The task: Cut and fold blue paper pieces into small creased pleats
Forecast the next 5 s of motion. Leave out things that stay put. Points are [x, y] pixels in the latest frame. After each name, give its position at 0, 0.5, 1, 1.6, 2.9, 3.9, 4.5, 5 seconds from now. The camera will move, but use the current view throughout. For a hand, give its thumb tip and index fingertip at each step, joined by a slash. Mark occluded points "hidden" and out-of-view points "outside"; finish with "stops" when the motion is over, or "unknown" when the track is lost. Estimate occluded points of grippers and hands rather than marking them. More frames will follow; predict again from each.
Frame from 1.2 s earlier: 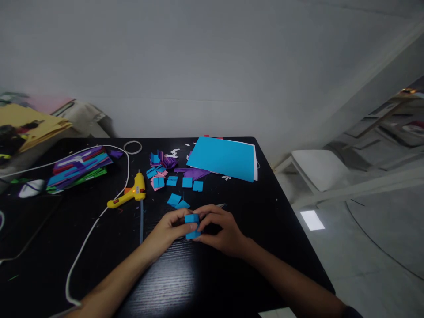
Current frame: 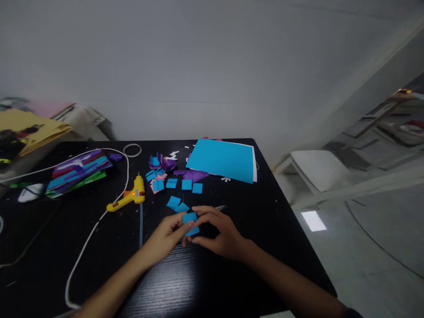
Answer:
small folded blue paper piece: [191, 223] [192, 222] [194, 219] [196, 216] [197, 227] [195, 223] [194, 224] [197, 219]
left hand: [197, 222]/[194, 232] [199, 223]/[196, 231] [198, 222]/[196, 231] [190, 225]/[199, 221] [193, 232]/[201, 229] [196, 228]/[197, 202] [196, 229]/[200, 208] [191, 225]/[195, 210]
right hand: [193, 243]/[194, 228] [195, 236]/[195, 219] [196, 232]/[196, 221] [202, 215]/[200, 214] [201, 223]/[199, 222] [197, 222]/[198, 216] [197, 223]/[199, 216] [202, 218]/[203, 209]

